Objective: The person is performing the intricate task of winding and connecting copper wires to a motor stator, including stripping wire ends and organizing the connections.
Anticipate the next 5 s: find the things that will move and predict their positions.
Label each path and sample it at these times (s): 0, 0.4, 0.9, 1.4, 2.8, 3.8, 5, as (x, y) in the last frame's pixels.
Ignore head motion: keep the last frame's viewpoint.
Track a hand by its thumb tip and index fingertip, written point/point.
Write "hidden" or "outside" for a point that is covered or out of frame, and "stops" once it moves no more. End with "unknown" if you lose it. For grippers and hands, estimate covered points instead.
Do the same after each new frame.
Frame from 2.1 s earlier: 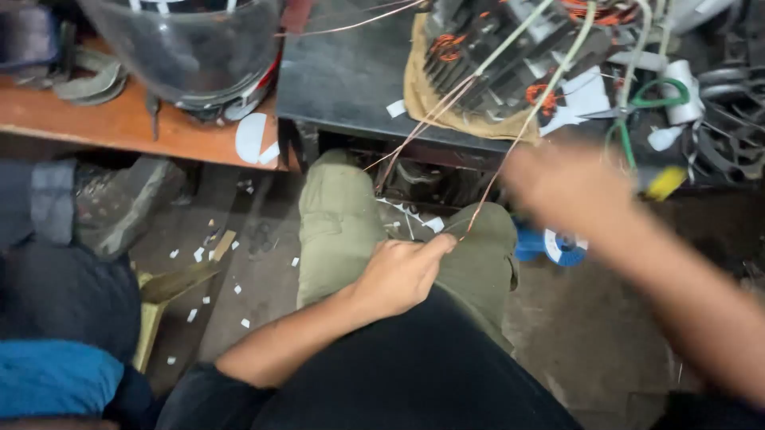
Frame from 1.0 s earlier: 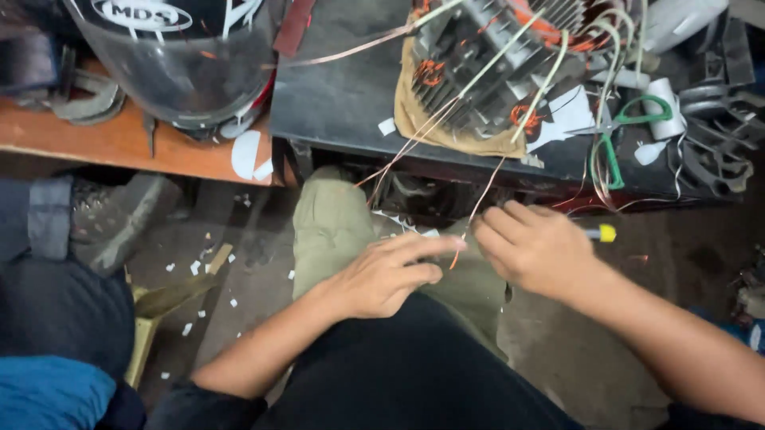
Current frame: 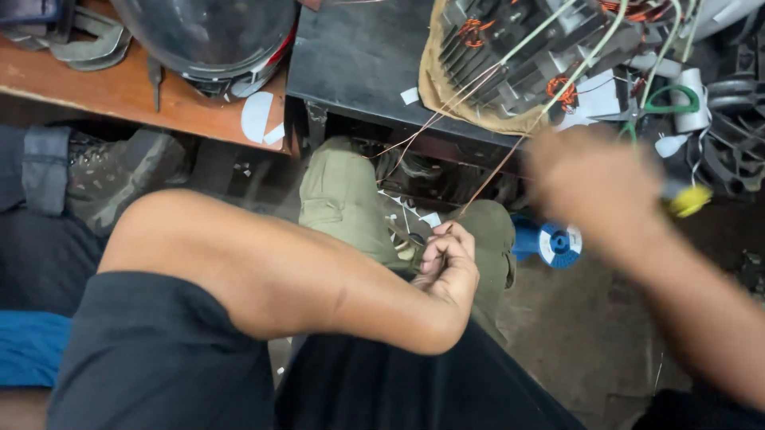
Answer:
yellow and black utility knife: (677, 197) (635, 218) (688, 179) (589, 209) (559, 211) (631, 191) (483, 266)
copper lead wire with white sleeve: (498, 168) (497, 160) (497, 161) (496, 146) (489, 140) (491, 150) (493, 153)
left hand: (446, 261)/(425, 246) (439, 259)/(426, 234) (425, 253)/(431, 234) (425, 238)/(427, 242) (411, 233)/(412, 233) (425, 252)/(434, 250) (442, 243)/(437, 247)
right hand: (568, 162)/(558, 161) (533, 204)/(519, 179) (572, 143)/(575, 146) (483, 204)/(488, 199) (466, 207)/(461, 198) (534, 137)/(535, 125) (493, 213)/(453, 205)

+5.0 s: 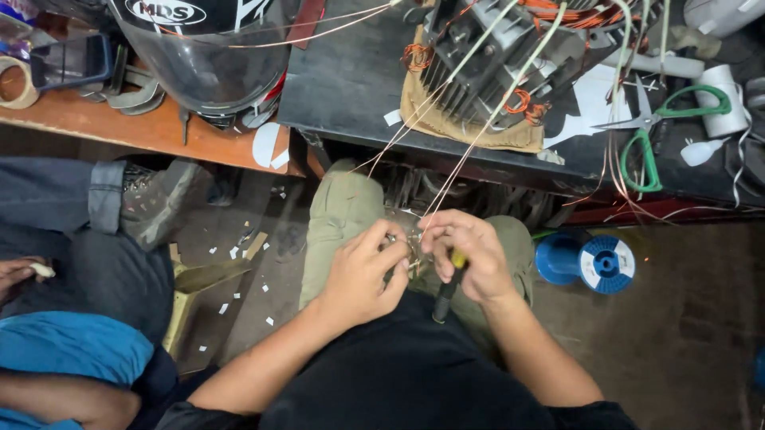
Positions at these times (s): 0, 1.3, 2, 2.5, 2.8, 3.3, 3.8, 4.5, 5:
yellow and black utility knife: (449, 284) (513, 223) (654, 194) (599, 251) (582, 251) (581, 226) (590, 197) (573, 251) (588, 214)
copper lead wire with white sleeve: (457, 170) (466, 178) (466, 183) (468, 177) (466, 177) (457, 180) (448, 176) stops
left hand: (406, 260)/(403, 264) (446, 276)/(439, 260) (418, 281)/(414, 271) (407, 288)/(414, 274) (401, 291)/(411, 272) (408, 297)/(415, 292) (374, 245)/(366, 250) (397, 276)/(397, 282) (402, 281)/(401, 276)
right hand: (455, 230)/(423, 222) (480, 226)/(502, 197) (513, 138)/(527, 156) (490, 238)/(482, 227) (474, 248)/(467, 244) (498, 189)/(487, 197) (494, 144)/(503, 154) (457, 212)/(461, 219) (489, 156)/(493, 175)

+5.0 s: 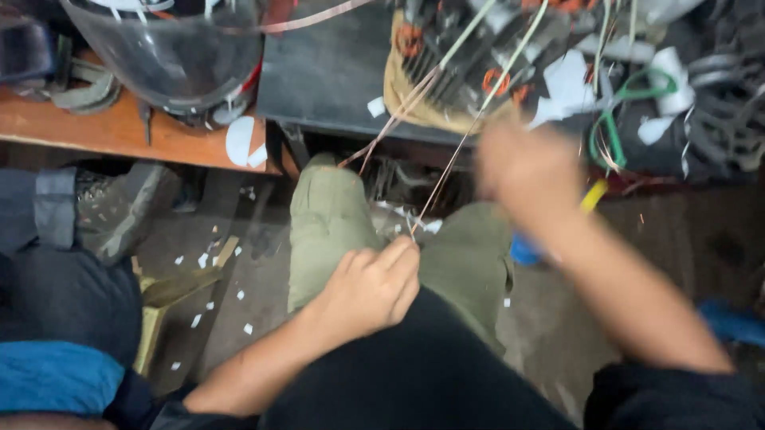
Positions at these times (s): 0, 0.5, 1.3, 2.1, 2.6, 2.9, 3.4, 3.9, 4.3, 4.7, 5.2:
yellow and black utility knife: (591, 195) (457, 233) (514, 205) (652, 170) (622, 188) (610, 190) (590, 217) (602, 201) (570, 225) (589, 191) (476, 219)
copper lead wire with white sleeve: (452, 161) (426, 150) (497, 151) (473, 165) (475, 158) (472, 157) (475, 159) (461, 165) (465, 166) (463, 162) (468, 160)
left hand: (416, 272)/(414, 267) (387, 225)/(376, 237) (479, 251)/(497, 247) (445, 253)/(464, 265) (442, 255)/(455, 265) (441, 265)/(453, 270) (446, 264)/(454, 273) (442, 267)/(453, 275) (439, 266)/(448, 273) (431, 269)/(452, 272) (408, 235)/(391, 203)
right hand: (493, 145)/(498, 163) (463, 180)/(457, 181) (494, 186)/(491, 189) (507, 154)/(508, 156) (511, 205)/(496, 203) (496, 192)/(490, 199) (477, 217)/(474, 208) (493, 186)/(490, 183) (469, 233)/(468, 236) (492, 142)/(500, 151) (469, 165)/(465, 161)

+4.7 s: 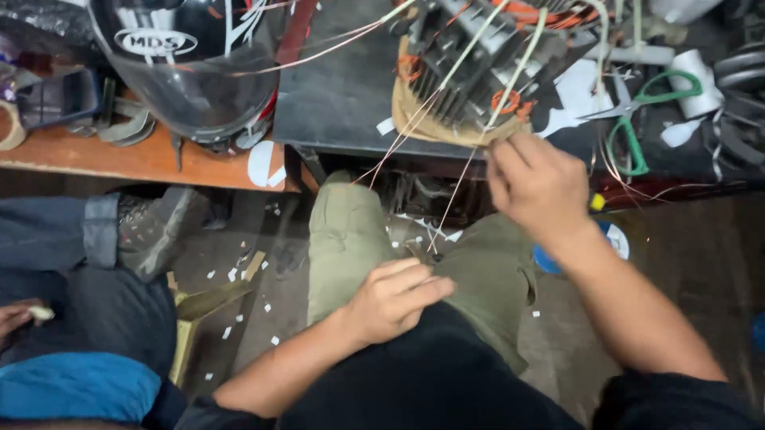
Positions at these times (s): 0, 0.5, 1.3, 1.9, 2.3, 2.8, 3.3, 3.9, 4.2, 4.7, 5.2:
yellow and black utility knife: (593, 202) (482, 232) (493, 214) (527, 223) (488, 293) (516, 173) (496, 206) (533, 149) (523, 142) (480, 215) (474, 213)
copper lead wire with white sleeve: (460, 179) (464, 174) (427, 161) (484, 182) (469, 186) (476, 186) (478, 182) (479, 173) (467, 173) (459, 176) (448, 183)
left hand: (432, 287)/(455, 289) (412, 252)/(395, 220) (376, 227)/(400, 218) (464, 300)/(461, 301) (459, 301)/(445, 292) (442, 292)/(438, 295) (433, 295)/(439, 297) (445, 298)/(435, 301) (399, 271)/(407, 299) (409, 271)/(409, 298) (409, 274)/(405, 293)
right hand: (491, 157)/(500, 164) (471, 179)/(467, 175) (478, 186)/(476, 175) (496, 208)/(535, 174) (500, 265)/(484, 260) (513, 180)/(543, 176) (535, 230)/(510, 210) (528, 154)/(539, 137) (516, 152)/(527, 138) (503, 228)/(491, 215) (493, 229)/(485, 221)

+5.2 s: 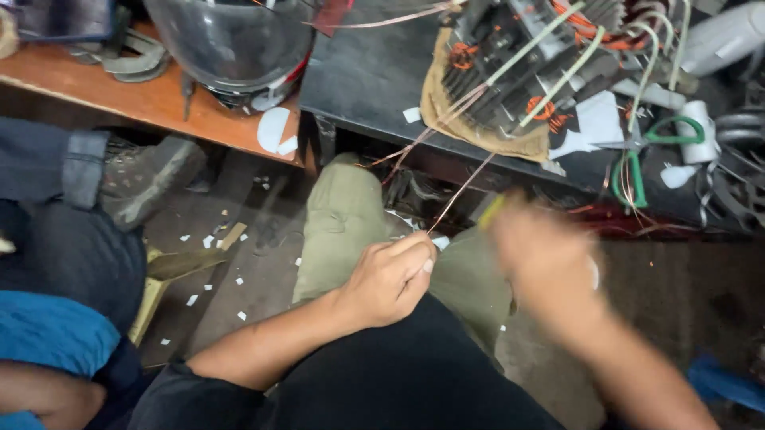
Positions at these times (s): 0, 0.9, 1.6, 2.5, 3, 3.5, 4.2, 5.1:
yellow and black utility knife: (494, 213) (468, 237) (541, 155) (517, 240) (518, 238) (517, 233) (482, 220) (499, 217)
copper lead wire with white sleeve: (470, 180) (474, 181) (475, 170) (455, 163) (455, 163) (455, 163) (455, 163) (528, 186)
left hand: (429, 260)/(419, 278) (419, 242)/(420, 273) (420, 242)/(415, 275) unknown
right hand: (510, 231)/(503, 222) (476, 248)/(475, 237) (519, 196)/(519, 184) (516, 230)/(515, 219) (516, 229)/(513, 219) (515, 224)/(515, 214) (460, 206)/(460, 190) (478, 207)/(481, 207)

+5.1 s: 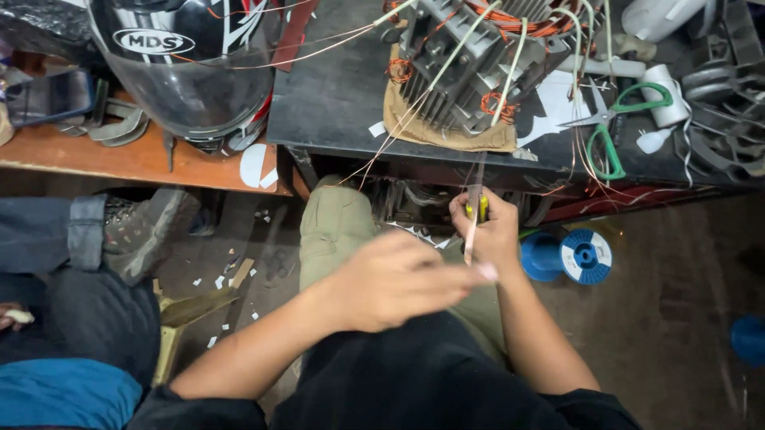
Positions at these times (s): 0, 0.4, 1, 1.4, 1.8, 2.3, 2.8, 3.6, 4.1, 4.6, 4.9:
yellow and black utility knife: (476, 211) (475, 249) (627, 209) (469, 234) (520, 153) (484, 173) (454, 240) (477, 199) (483, 198) (541, 197) (590, 233)
copper lead wire with white sleeve: (479, 179) (468, 184) (472, 181) (472, 181) (460, 178) (450, 175) (449, 181) (450, 174) (444, 166) (464, 179) (460, 183)
left hand: (416, 308)/(460, 288) (432, 283)/(440, 281) (427, 293)/(434, 279) (424, 293)/(431, 281) (405, 304)/(419, 288) (402, 276)/(417, 286) (403, 278)/(419, 291) (370, 223)/(400, 217) (415, 258)/(418, 245) (441, 269)/(430, 266) (427, 265)/(417, 256)
right hand: (455, 206)/(457, 205) (480, 247)/(492, 238) (518, 194)/(518, 189) (486, 224)/(494, 216) (516, 165)/(537, 180) (476, 195)/(488, 202) (448, 236)/(468, 238) (452, 195)/(456, 190) (458, 195)/(461, 190) (526, 202)/(537, 183) (502, 239)/(481, 220)

